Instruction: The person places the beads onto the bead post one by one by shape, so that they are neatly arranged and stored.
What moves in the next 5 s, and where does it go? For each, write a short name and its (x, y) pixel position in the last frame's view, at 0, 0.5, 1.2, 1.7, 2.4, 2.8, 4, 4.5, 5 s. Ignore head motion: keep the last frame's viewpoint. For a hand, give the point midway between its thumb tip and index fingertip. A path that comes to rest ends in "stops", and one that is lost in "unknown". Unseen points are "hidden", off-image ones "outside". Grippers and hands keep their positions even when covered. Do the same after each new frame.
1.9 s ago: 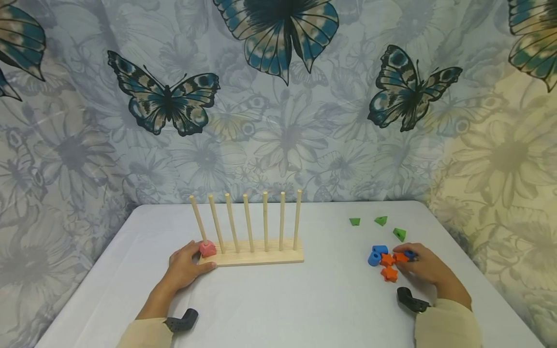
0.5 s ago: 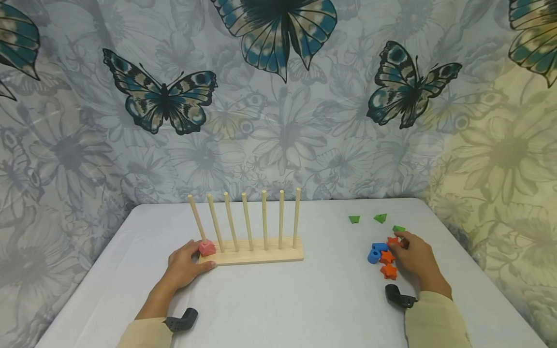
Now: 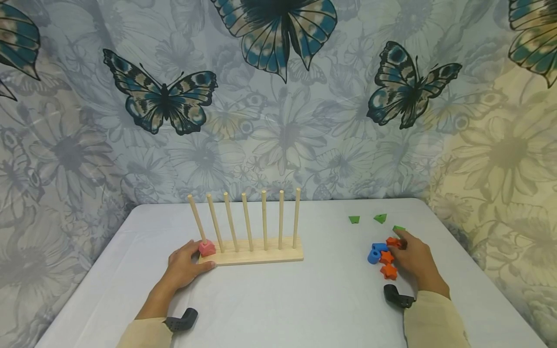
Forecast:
orange star bead: (393, 243) (400, 235) (404, 211) (381, 206) (312, 194) (281, 188) (228, 186) (227, 193) (228, 201)
right hand: (401, 243) (407, 237) (412, 210) (387, 209) (314, 197) (281, 192) (229, 187) (228, 192) (231, 200)

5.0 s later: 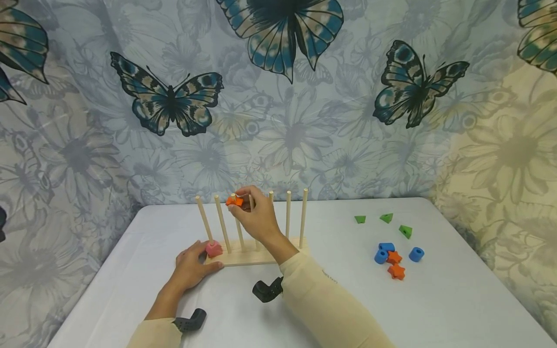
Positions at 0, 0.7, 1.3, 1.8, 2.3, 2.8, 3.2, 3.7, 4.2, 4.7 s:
orange star bead: (234, 202) (238, 219) (240, 233) (242, 239) (242, 248) stops
right hand: (238, 201) (242, 218) (246, 234) (248, 240) (252, 236) (264, 225) (294, 221) (345, 221) (387, 224) (409, 237)

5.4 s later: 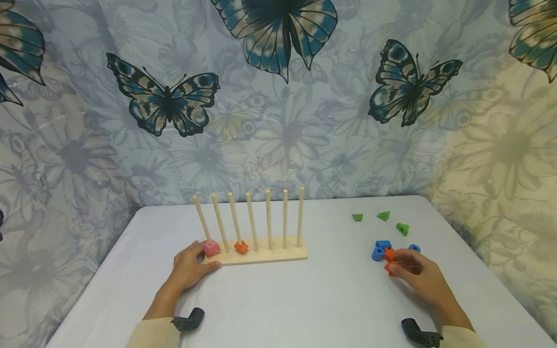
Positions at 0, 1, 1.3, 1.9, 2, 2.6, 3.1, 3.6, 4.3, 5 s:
orange star bead: (391, 269) (394, 264) (396, 264) (385, 249) (378, 241) (336, 214) (299, 192) (270, 184) (232, 184) (228, 194)
right hand: (400, 260) (399, 264) (400, 266) (388, 248) (382, 242) (342, 217) (304, 195) (274, 186) (237, 184) (232, 192)

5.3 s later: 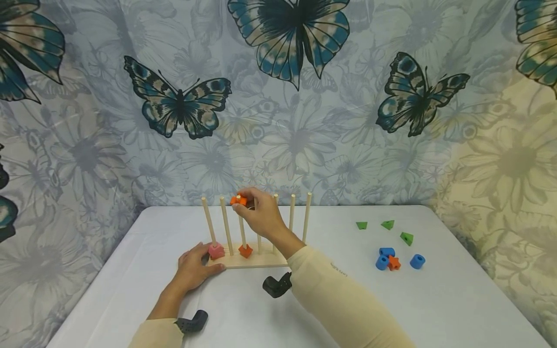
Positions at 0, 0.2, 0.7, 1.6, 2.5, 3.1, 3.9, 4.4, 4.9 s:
orange star bead: (239, 201) (238, 204) (240, 208) (242, 227) (243, 240) stops
right hand: (242, 201) (242, 203) (244, 206) (247, 226) (252, 241) (261, 238) (286, 233) (326, 230) (370, 228)

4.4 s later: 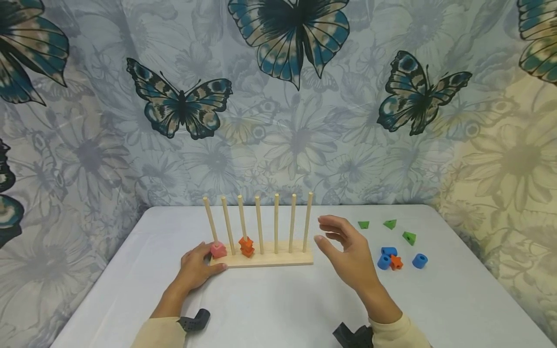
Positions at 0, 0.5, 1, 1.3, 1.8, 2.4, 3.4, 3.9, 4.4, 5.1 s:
orange star bead: (396, 263) (396, 263) (396, 263) (396, 263) (396, 263) (398, 262) (406, 256) (402, 241) (383, 221) (321, 190)
right hand: (326, 230) (371, 228) (405, 233) (410, 239) (406, 250) (405, 261) (413, 256) (407, 240) (387, 221) (325, 191)

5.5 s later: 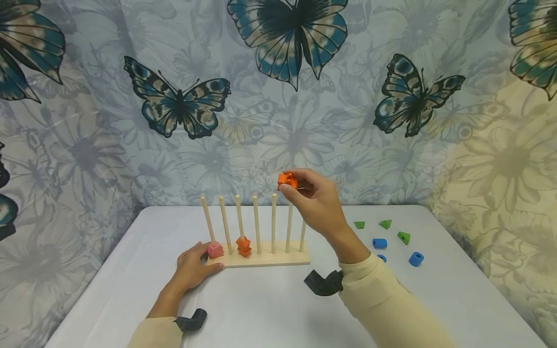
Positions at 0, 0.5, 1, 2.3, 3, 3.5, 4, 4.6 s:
orange star bead: (288, 181) (255, 179) (243, 182) (238, 201) (239, 208) (240, 218) (242, 230) (242, 236)
right hand: (289, 183) (257, 179) (244, 182) (241, 200) (244, 208) (245, 219) (248, 229) (257, 233)

